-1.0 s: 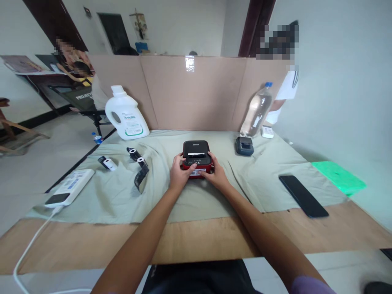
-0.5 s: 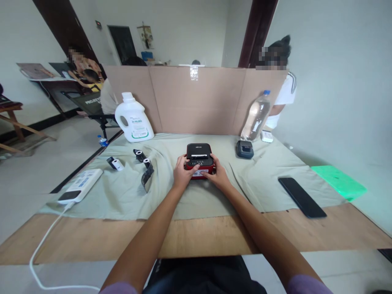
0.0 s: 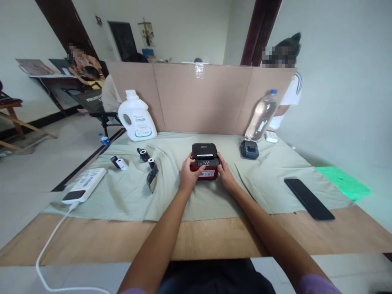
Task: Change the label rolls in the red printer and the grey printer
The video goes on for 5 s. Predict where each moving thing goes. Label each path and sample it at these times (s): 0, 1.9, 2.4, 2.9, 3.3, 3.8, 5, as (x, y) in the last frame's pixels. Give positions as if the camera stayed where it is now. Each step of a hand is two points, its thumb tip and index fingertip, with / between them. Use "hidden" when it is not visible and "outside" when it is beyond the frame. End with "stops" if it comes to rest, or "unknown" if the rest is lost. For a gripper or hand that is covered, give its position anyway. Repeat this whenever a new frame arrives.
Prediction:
thin black label roll with short tail: hidden (169, 147) (164, 162) (163, 160) stops
black label roll with wide tail: (153, 166) (153, 166) (153, 166) (161, 155) (205, 142) (203, 152) (204, 160)
left hand: (202, 166)/(195, 163) (205, 166)/(197, 158) (203, 164)/(199, 156) (202, 166)/(198, 158) (202, 166)/(195, 154) (204, 168)/(200, 158) (207, 173)/(213, 166)
right hand: (217, 166)/(216, 153) (164, 149)/(165, 147) (148, 158)/(151, 154) (162, 155)/(164, 153) (208, 141)/(209, 140) (205, 150)/(206, 152) (210, 145)/(214, 139)

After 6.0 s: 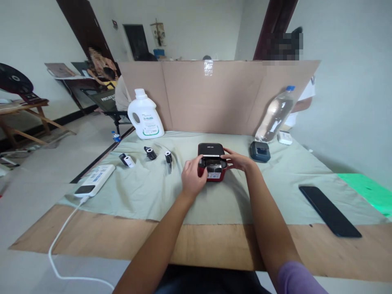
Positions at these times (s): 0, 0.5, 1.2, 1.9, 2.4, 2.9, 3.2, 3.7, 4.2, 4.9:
red printer with black lid: (211, 162) (212, 161) (212, 161) (158, 134) (153, 137) stops
black label roll with long tail: (150, 154) (150, 154) (150, 154) (150, 154) (150, 154) (150, 154) (142, 155) (149, 150) (148, 156) (147, 163)
left hand: (205, 167)/(203, 155) (201, 164)/(200, 155) (201, 163)/(199, 153) (148, 133)/(150, 128) (143, 136)/(144, 130) (142, 143)/(142, 136) (141, 162)/(144, 155) (149, 157)/(149, 149) unknown
right hand: (220, 157)/(219, 148) (222, 156)/(216, 151) (217, 172)/(222, 153) (160, 144)/(163, 126) (156, 145)/(158, 128) (171, 145)/(175, 137) (210, 163)/(207, 157) (226, 175)/(223, 168) (228, 174)/(225, 168) (249, 157)/(256, 151)

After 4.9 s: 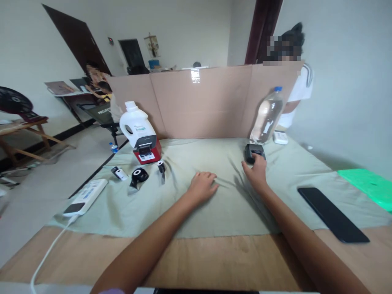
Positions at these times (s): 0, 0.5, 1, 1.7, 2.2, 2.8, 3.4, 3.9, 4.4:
small grey printer: (254, 153) (255, 151) (225, 154) (205, 173) stops
left hand: (214, 182)/(213, 177) (164, 166)/(159, 161) (160, 167)/(153, 157) (193, 177)/(199, 170) (194, 176)/(198, 170) (195, 172)/(193, 174) (197, 173)/(193, 174) (197, 173)/(192, 174) (198, 169)/(198, 166)
right hand: (242, 161)/(250, 154) (246, 157)/(267, 152) (218, 162)/(228, 157) (197, 181)/(214, 172) stops

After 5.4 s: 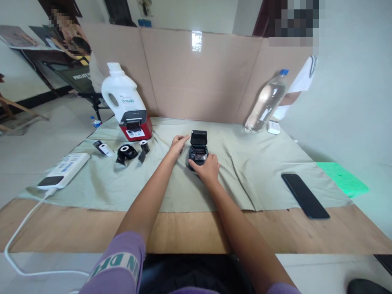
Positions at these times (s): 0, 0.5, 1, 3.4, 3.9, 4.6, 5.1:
black label roll with long tail: (127, 152) (127, 152) (127, 152) (123, 149) (159, 139) (182, 140) (173, 133)
left hand: (190, 135)/(186, 139) (200, 148)/(200, 148) (199, 154)/(200, 151) unknown
right hand: (191, 161)/(204, 156) (191, 161)/(204, 156) (191, 161)/(204, 157) (124, 149)/(120, 144) (160, 143)/(155, 135) (186, 143)/(180, 135) (178, 136)/(179, 130)

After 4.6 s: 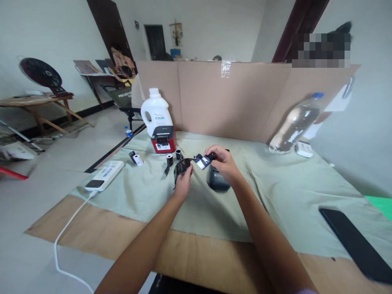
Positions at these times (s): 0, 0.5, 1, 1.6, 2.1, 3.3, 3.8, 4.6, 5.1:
black label roll with long tail: (207, 159) (200, 153) (210, 148) (210, 160) (216, 158) (208, 167) (211, 171) (211, 169) (211, 168)
left hand: (192, 163)/(192, 166) (201, 175)/(203, 182) (206, 171)/(196, 154) (205, 182)/(216, 184) (205, 176)/(218, 179) (206, 169)/(202, 161) (208, 171)/(205, 166) (207, 170)/(203, 164) (206, 170)/(201, 166)
right hand: (213, 164)/(208, 156) (206, 157)/(206, 151) (216, 148)/(217, 150) (215, 156)/(216, 156) (220, 157)/(223, 152) (212, 165)/(213, 167) (210, 167)/(211, 174) (213, 170)/(210, 173) (212, 167)/(208, 167)

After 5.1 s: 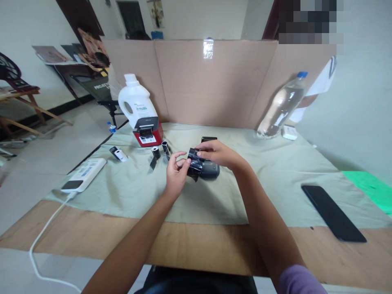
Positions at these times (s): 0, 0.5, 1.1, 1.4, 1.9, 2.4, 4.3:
small grey printer: (209, 167) (209, 167) (209, 167) (209, 167) (209, 167) (209, 163) (266, 142)
black label roll with long tail: (195, 155) (197, 155) (204, 153) (208, 155) (207, 156) (208, 159) hidden
left hand: (191, 159)/(186, 155) (191, 159)/(190, 152) (201, 165)/(197, 155) (212, 177)/(203, 163) (209, 175)/(201, 163) (208, 176)/(202, 163) (265, 149)/(253, 142)
right hand: (197, 155)/(193, 155) (199, 154)/(197, 159) (205, 155)/(200, 151) (209, 156)/(205, 150) (211, 156)/(207, 153) (213, 143)/(212, 138) (273, 139)/(268, 138)

